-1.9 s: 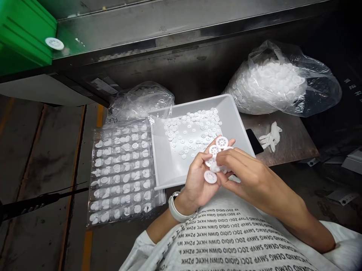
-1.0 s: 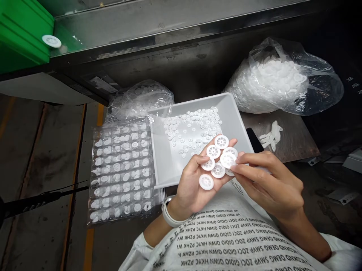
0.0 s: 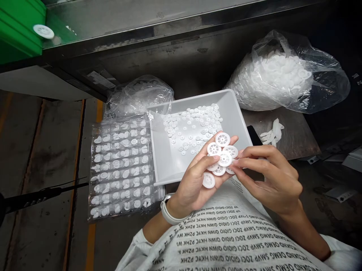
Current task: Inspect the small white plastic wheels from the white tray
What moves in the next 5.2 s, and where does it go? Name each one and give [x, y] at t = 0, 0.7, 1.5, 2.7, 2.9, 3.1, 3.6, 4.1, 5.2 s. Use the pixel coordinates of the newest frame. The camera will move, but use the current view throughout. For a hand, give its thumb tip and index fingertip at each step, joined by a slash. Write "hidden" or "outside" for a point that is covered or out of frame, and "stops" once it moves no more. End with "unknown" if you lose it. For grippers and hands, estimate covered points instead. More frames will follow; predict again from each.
handful of small white plastic wheels: [220, 159] [220, 158] [216, 136] [210, 137] [208, 136] [211, 130] [210, 132] [214, 136] [221, 119]
large clear plastic bag of white parts: [282, 76] [282, 76] [282, 76] [279, 67] [277, 70] stops
left hand: [221, 155]/[223, 133] [217, 154]/[220, 133] [205, 126]/[216, 116] [202, 129]/[209, 119] [201, 128]/[208, 117] [201, 122]/[209, 111] [208, 134]/[210, 105] [201, 127]/[215, 108] [217, 125]/[222, 103]
right hand: [236, 167]/[235, 165] [235, 167]/[238, 159] [286, 62]/[286, 43] outside outside [332, 28]/outside [218, 137]/[214, 123] [224, 157]/[222, 145] [251, 115]/[236, 98]

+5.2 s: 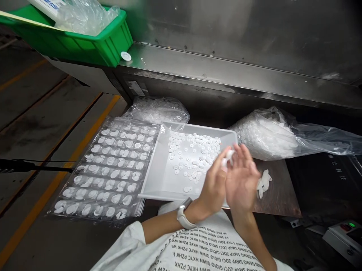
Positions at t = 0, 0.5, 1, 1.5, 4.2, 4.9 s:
handful of small white plastic wheels: [228, 158] [224, 162] [222, 162] [224, 166] [207, 181] [208, 173]
left hand: [225, 163]/[232, 147] [219, 158]/[223, 144] [212, 151]/[216, 147] [216, 157]/[216, 150] [208, 167]/[214, 169] [210, 159]/[216, 158]
right hand: [251, 163]/[242, 147] [235, 147]/[225, 143] [239, 150]/[228, 148] [243, 153]/[233, 152] [231, 175]/[222, 175] [216, 171]/[217, 167]

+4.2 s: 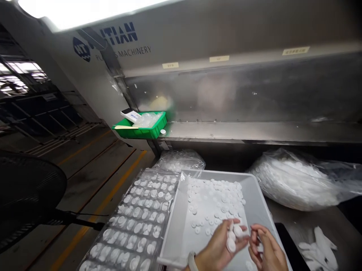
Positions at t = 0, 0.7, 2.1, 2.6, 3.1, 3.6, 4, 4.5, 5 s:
handful of small white plastic wheels: [234, 236] [231, 221] [239, 237] [235, 232] [240, 231] [239, 216] [239, 214] [247, 215] [245, 215]
left hand: [232, 216]/[239, 219] [230, 204]/[236, 203] [237, 220]/[247, 222] [233, 212]/[242, 219] [237, 211]/[246, 220] [239, 208]/[244, 201] [240, 211]/[243, 197] [246, 214]/[248, 203] [244, 214]/[244, 202]
right hand: [257, 225]/[249, 226] [239, 219]/[239, 214] [255, 238]/[245, 232] unknown

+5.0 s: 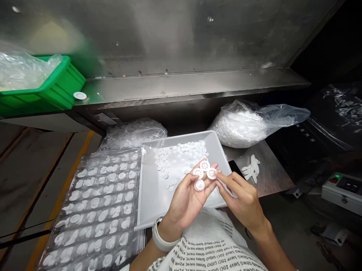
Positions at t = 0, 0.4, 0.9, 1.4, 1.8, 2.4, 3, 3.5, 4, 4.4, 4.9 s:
handful of small white plastic wheels: [203, 174] [203, 174] [204, 175] [204, 175] [204, 176] [206, 180] [203, 178] [202, 177] [203, 178] [202, 177] [202, 182]
left hand: [201, 175]/[202, 162] [200, 173]/[202, 159] [199, 172]/[203, 158] [198, 173]/[203, 160] [193, 172]/[201, 160] [193, 172]/[206, 163] [190, 172]/[202, 161] [189, 171]/[200, 160] [189, 171]/[201, 161] [188, 172]/[201, 161] [194, 173]/[200, 167]
right hand: [221, 184]/[214, 173] [203, 195]/[200, 183] [208, 190]/[206, 186] [213, 185]/[214, 190] [222, 181]/[221, 179] [214, 187]/[215, 174] [217, 190]/[217, 181] [210, 198]/[212, 186] [209, 198]/[210, 187] [214, 192]/[213, 185] [210, 184]/[211, 180]

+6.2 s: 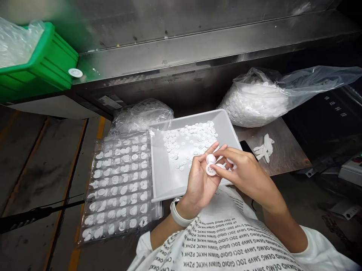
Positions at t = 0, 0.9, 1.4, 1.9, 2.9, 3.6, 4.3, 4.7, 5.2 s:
left hand: [207, 153]/[218, 142] [205, 149]/[213, 150] [211, 151]/[218, 150] [208, 152]/[214, 152] [203, 150]/[208, 149] [204, 152]/[209, 152] [200, 151]/[207, 151] stops
right hand: [213, 165]/[213, 160] [214, 174]/[209, 168] [214, 161]/[213, 160] [213, 169]/[213, 163] [212, 160]/[212, 161] [212, 161]/[211, 163] [208, 165]/[209, 166] [210, 162]/[210, 164] [210, 161]/[210, 165]

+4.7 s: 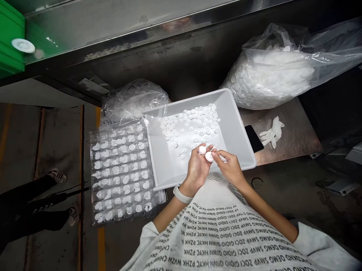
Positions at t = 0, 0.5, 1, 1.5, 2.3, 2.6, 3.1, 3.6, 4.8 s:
handful of small white plastic wheels: [206, 154] [206, 154] [206, 154] [206, 155] [198, 155] hidden hidden hidden [187, 157]
left hand: [200, 143]/[206, 142] [200, 143]/[206, 142] [199, 144]/[206, 142] [199, 145]/[206, 142] [192, 144]/[197, 143] unknown
right hand: [211, 154]/[211, 155] [211, 153]/[211, 156] [211, 153]/[209, 157] [210, 154]/[208, 159] [204, 159]/[205, 162] [212, 155]/[211, 162] [209, 155]/[208, 162] [206, 154]/[205, 160] [216, 159]/[219, 155]

